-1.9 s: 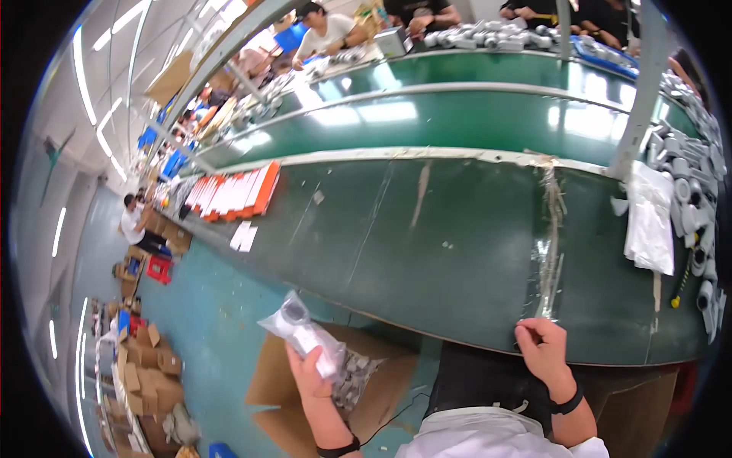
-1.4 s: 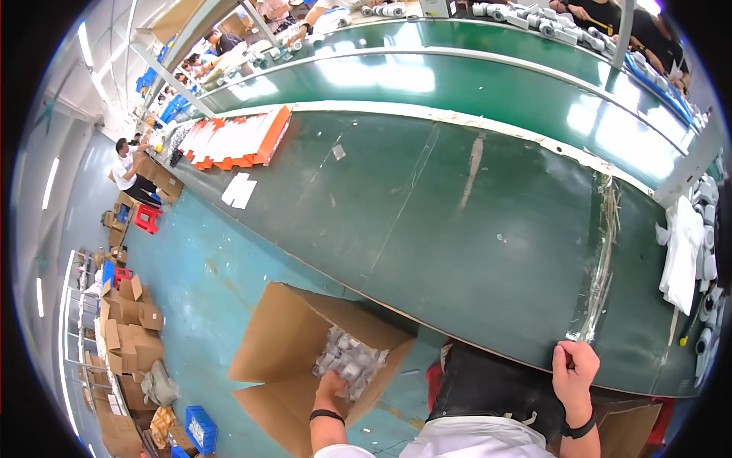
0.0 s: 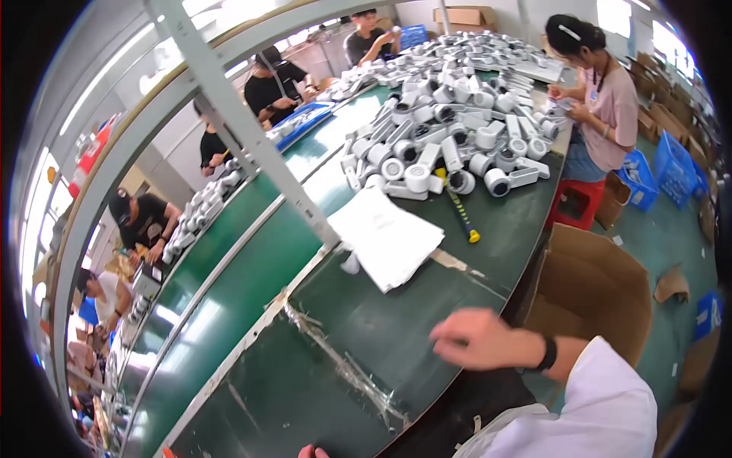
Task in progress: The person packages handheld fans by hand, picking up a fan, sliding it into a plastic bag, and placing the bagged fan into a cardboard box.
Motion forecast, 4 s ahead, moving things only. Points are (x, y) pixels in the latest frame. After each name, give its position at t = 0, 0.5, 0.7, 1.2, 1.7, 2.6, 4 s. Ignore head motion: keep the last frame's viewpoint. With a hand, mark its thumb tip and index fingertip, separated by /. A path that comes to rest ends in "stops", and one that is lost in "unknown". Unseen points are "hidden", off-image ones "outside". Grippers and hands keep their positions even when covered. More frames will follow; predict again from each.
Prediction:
white handheld fan: (507, 180) (507, 180) (507, 182) (493, 233) (470, 263) hidden (461, 267)
left hand: (317, 451)/(309, 447) (316, 449)/(309, 448) (317, 450)/(310, 448) (327, 434)/(315, 429) (404, 276)/(397, 269) (391, 266)/(387, 260) (383, 276)/(380, 272)
right hand: (442, 355)/(437, 347) (523, 191)/(517, 167) (525, 192)/(518, 175) (496, 260)/(496, 246) (463, 287)/(460, 281) unknown

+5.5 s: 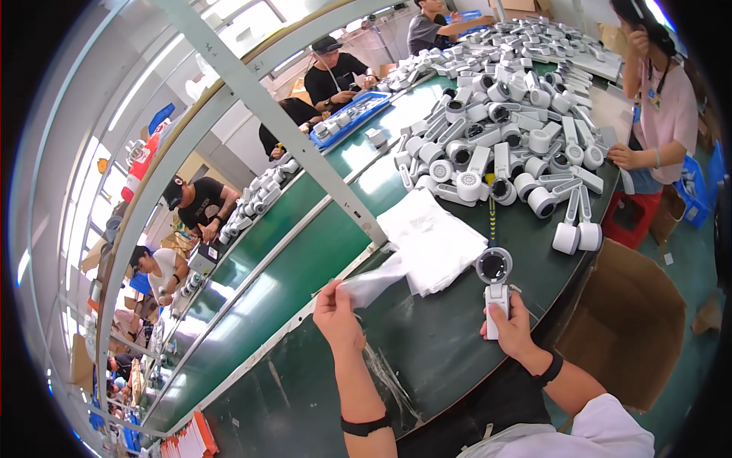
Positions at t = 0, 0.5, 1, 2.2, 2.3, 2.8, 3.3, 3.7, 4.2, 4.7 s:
white handheld fan: (495, 285) (501, 306) (390, 372) (402, 427) (401, 425) (408, 428) (395, 419) (383, 408) (374, 397) (377, 379)
clear plastic bag: (373, 282) (299, 372) (355, 411) (336, 430) (331, 433) (354, 413) (349, 413) (346, 412) (340, 404) (351, 381)
left hand: (341, 286)/(342, 282) (294, 400)/(291, 396) (378, 404)/(375, 399) (360, 428)/(366, 418) (353, 428)/(358, 418) (359, 418)/(368, 407) (355, 418)/(361, 409) (365, 419)/(358, 411) (377, 409)/(368, 409) (392, 413)/(364, 408)
right hand: (492, 306)/(490, 298) (475, 344)/(481, 319) (385, 402)/(388, 386) (413, 433)/(389, 413) (413, 431)/(390, 410) (424, 435)/(388, 399) (405, 429)/(389, 414) (391, 419)/(384, 397) (381, 403)/(380, 390) (393, 388)/(382, 381)

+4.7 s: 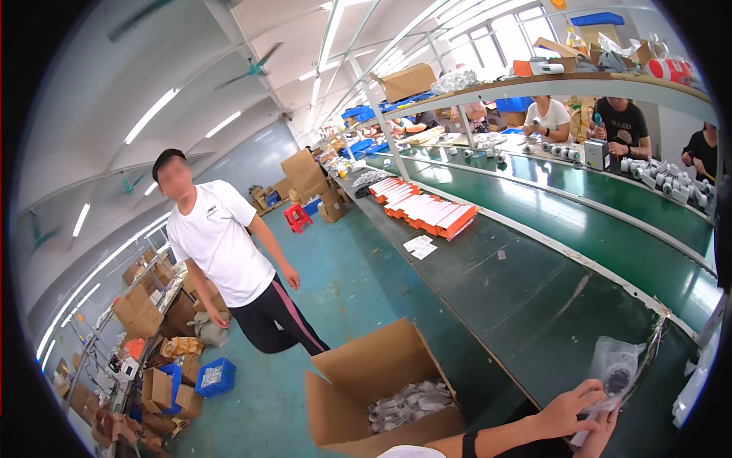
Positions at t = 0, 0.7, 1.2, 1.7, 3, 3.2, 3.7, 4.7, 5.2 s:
white handheld fan: (606, 393) (622, 393) (591, 404) hidden hidden hidden hidden hidden hidden
clear plastic bag: (613, 372) (620, 386) (591, 403) hidden hidden hidden hidden hidden hidden
left hand: (593, 422)/(600, 396) (586, 436)/(597, 420) (589, 410)/(596, 397) outside outside (601, 455)/outside (599, 441)/(602, 446) (591, 420)/(596, 420) (584, 404)/(589, 402)
right hand: (599, 410)/(601, 397) (617, 405)/(617, 393) (598, 410)/(601, 400) (589, 405)/(592, 395) (601, 430)/(596, 433) (597, 429)/(597, 428) (586, 418)/(592, 412) (590, 429)/(592, 423) (589, 426)/(614, 414)

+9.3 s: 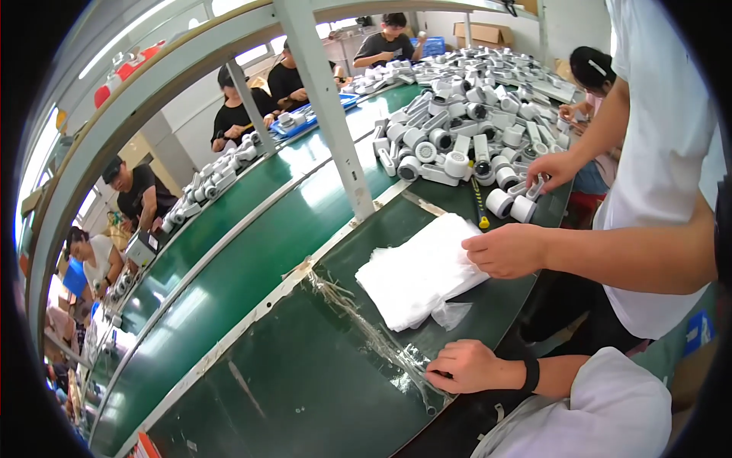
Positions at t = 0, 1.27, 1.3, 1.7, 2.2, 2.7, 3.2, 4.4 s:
white handheld fan in plastic bag: hidden hidden hidden hidden hidden hidden (461, 238) (402, 364)
left hand: (303, 457)/(298, 453) (336, 457)/(328, 453) (342, 452)/(334, 447) (374, 410)/(366, 404) (369, 413)/(361, 407) (370, 414)/(364, 408) (371, 413)/(365, 407) (413, 384)/(398, 373)
right hand: (431, 373)/(437, 370) (449, 375)/(445, 369) (450, 375)/(446, 368) (484, 329)/(482, 322) (475, 261)/(470, 258) (470, 276)/(468, 270) (496, 253)/(488, 247) (414, 353)/(416, 355)

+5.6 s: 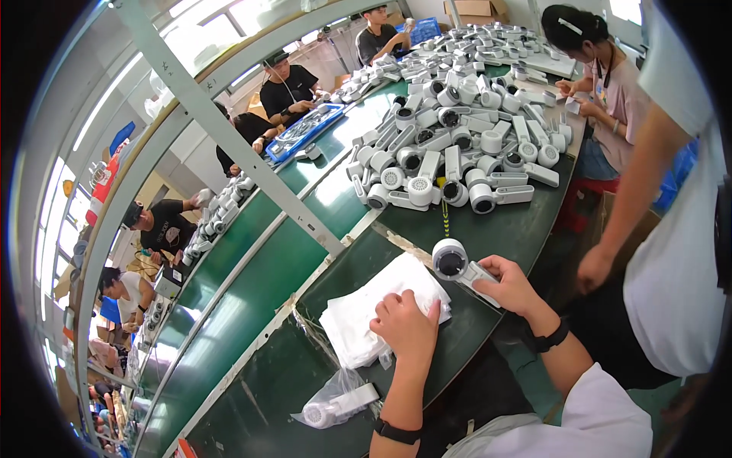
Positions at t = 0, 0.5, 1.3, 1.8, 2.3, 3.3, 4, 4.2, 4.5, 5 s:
white handheld fan: (464, 270) (441, 284) (452, 290) (413, 272) (403, 264) (452, 295) (452, 270) (452, 266) (450, 268) (445, 262)
left hand: (432, 303)/(411, 298) (402, 336)/(403, 329) (415, 309)/(406, 309) (401, 307)/(399, 303) (394, 309)/(393, 306) (399, 305)/(395, 301) (407, 299)/(402, 296) (410, 298)/(405, 291) (404, 296)/(402, 293) (400, 291)/(398, 290)
right hand: (473, 285)/(473, 270) (452, 298)/(452, 285) (459, 299)/(456, 287) (415, 307)/(418, 281) (409, 297)/(412, 271) (459, 298)/(455, 282) (456, 276)/(448, 273) (458, 272)/(449, 267) (455, 273)/(447, 268) (453, 263)/(445, 251)

